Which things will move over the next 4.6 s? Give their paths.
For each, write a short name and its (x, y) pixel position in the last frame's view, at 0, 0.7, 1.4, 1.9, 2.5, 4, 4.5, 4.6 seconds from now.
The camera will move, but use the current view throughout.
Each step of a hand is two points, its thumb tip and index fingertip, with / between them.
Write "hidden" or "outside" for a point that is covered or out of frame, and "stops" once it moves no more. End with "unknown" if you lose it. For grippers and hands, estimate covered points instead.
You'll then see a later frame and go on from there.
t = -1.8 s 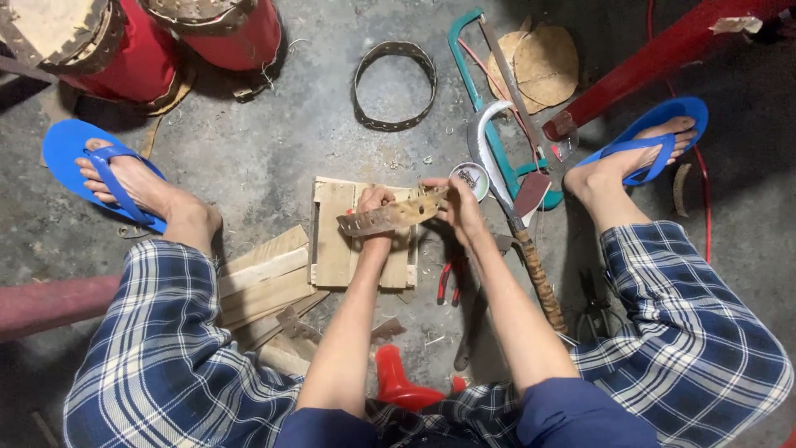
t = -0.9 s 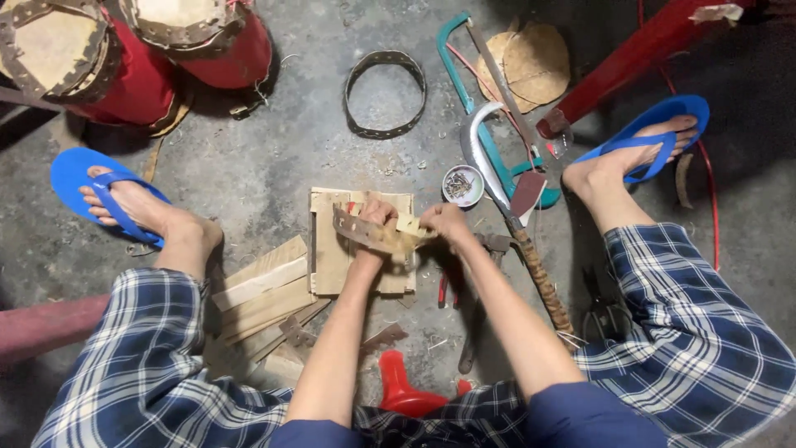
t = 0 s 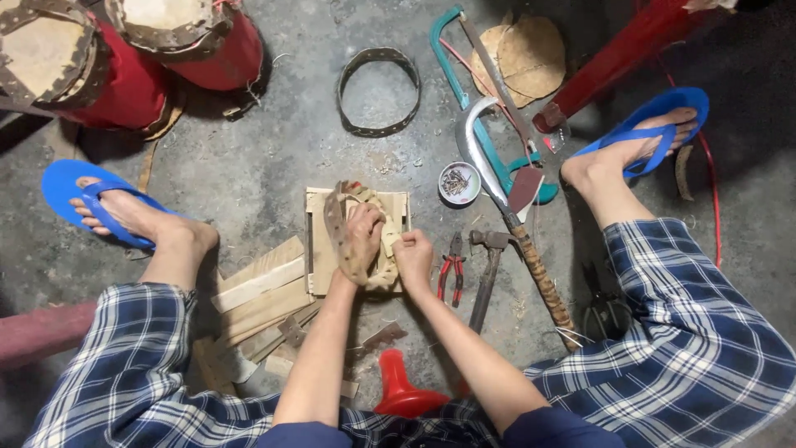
tan perforated leather loop: (361, 236) (361, 236) (359, 239) (358, 238) (361, 237) (367, 221) stops
left hand: (384, 224)/(384, 225) (383, 224)/(383, 224) (386, 227)/(384, 226) (383, 227)/(381, 226) (377, 228)/(358, 238) (371, 225)/(370, 228) stops
right hand: (398, 243)/(400, 238) (379, 229)/(381, 224) (385, 224)/(389, 227) (385, 227)/(390, 228) (389, 227)/(387, 224) (390, 225)/(388, 224) (395, 220)/(395, 221) (399, 218)/(400, 221)

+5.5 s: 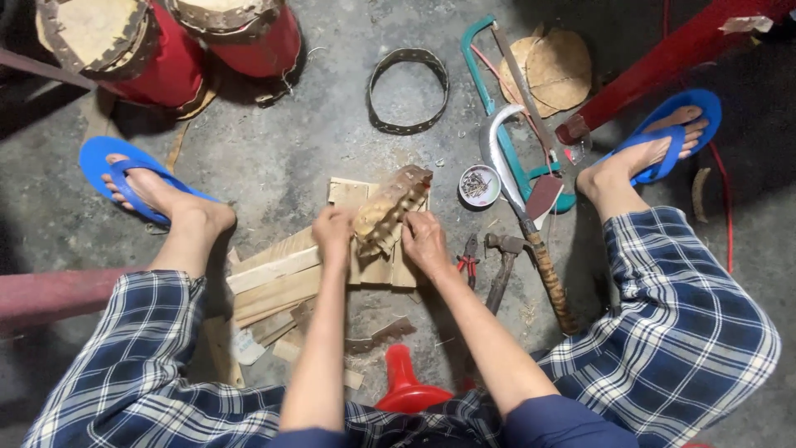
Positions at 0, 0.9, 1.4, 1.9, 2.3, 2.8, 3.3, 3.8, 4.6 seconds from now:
tan perforated leather loop: (392, 209) (376, 211) stops
claw hammer: (500, 283) (500, 283) (500, 283) (500, 283) (500, 283) (500, 283) (505, 300) (436, 290) (427, 278)
left hand: (347, 214)/(350, 213) (394, 241)/(392, 232) (390, 240)/(389, 240) stops
right hand: (405, 227)/(405, 229) (402, 232)/(400, 230) (390, 230)/(392, 231) (393, 236)/(394, 236) (390, 236)/(394, 237) (493, 246)/(513, 247) (508, 273)/(514, 274) (418, 258)/(429, 257) (397, 257)/(410, 248)

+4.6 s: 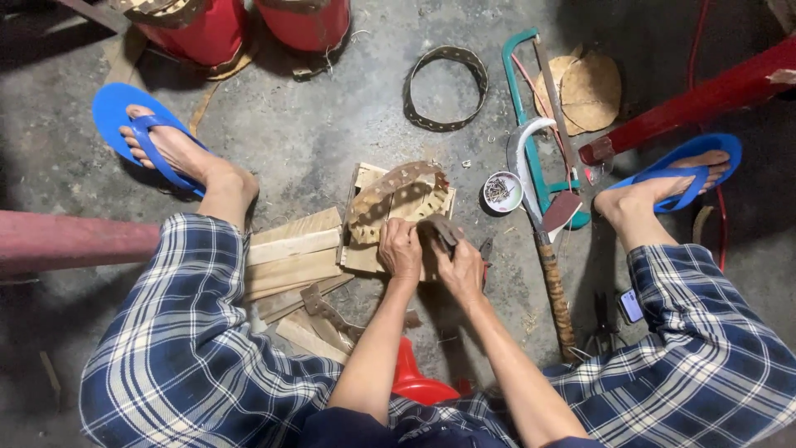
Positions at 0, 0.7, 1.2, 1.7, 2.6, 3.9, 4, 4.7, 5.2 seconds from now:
claw hammer: (460, 265) (460, 264) (460, 269) (459, 266) (459, 265) (463, 268) (459, 265) (467, 272) (465, 291)
right hand: (431, 241)/(441, 235) (429, 237)/(441, 232) (424, 243)/(438, 233) (427, 239)/(441, 235) (429, 241)/(443, 233) (426, 236)/(434, 231) (425, 239)/(436, 232) (453, 237)/(457, 236) (443, 252)/(444, 260)

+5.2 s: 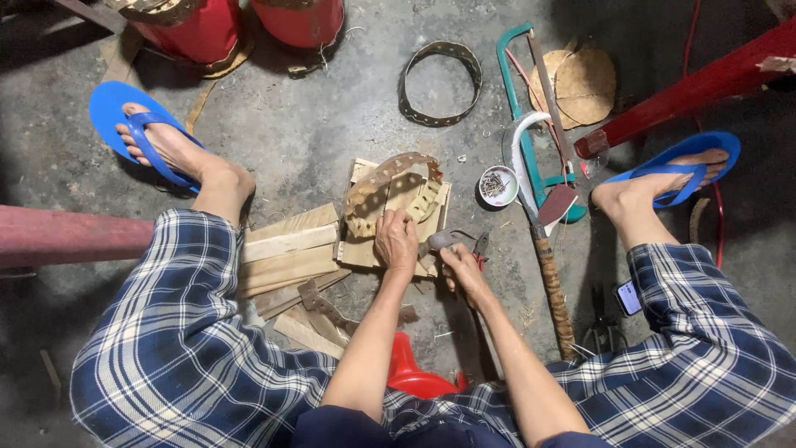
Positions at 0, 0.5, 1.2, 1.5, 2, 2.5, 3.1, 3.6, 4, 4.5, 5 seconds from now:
claw hammer: (464, 286) (462, 282) (469, 282) (491, 287) stops
right hand: (442, 248)/(443, 255) (441, 250)/(447, 253) (453, 262)/(454, 252) (487, 262)/(493, 252) (451, 225)/(446, 202) (418, 226)/(412, 209) (415, 228)/(420, 213) (414, 220)/(419, 216) stops

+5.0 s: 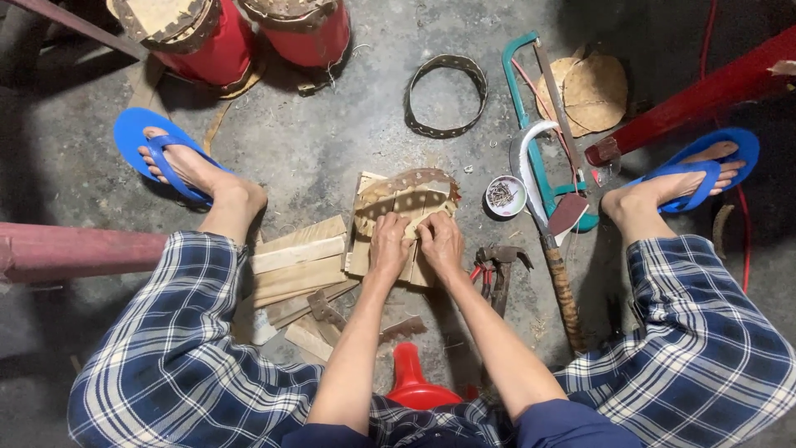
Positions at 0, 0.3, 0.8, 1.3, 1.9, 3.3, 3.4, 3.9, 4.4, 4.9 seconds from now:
claw hammer: (500, 296) (500, 296) (500, 296) (500, 296) (500, 296) (500, 296) (500, 296) (502, 298) (488, 272) (452, 271)
right hand: (418, 227)/(424, 231) (418, 226)/(423, 230) (418, 227)/(424, 229) (413, 229)/(420, 231) (410, 228)/(420, 231) (412, 226)/(417, 222) (445, 222)/(444, 216) (486, 289)/(504, 282) (467, 253)/(481, 251) (436, 249)/(444, 249)

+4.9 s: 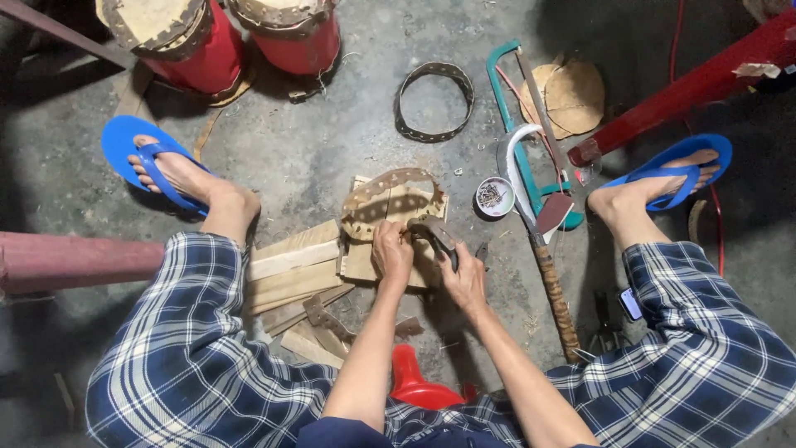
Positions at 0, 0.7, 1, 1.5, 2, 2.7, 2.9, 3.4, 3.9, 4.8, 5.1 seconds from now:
claw hammer: (458, 271) (455, 263) (454, 262) (454, 267) (459, 267) (494, 307) (493, 311) (526, 317) stops
right hand: (437, 252)/(444, 252) (431, 245)/(444, 252) (433, 247)/(444, 253) (429, 250)/(443, 254) (439, 248)/(447, 253) (491, 268)/(491, 280) (495, 277)/(487, 294) (476, 244)/(483, 263) (433, 219)/(437, 226) (436, 223)/(441, 225) (435, 224)/(438, 219)

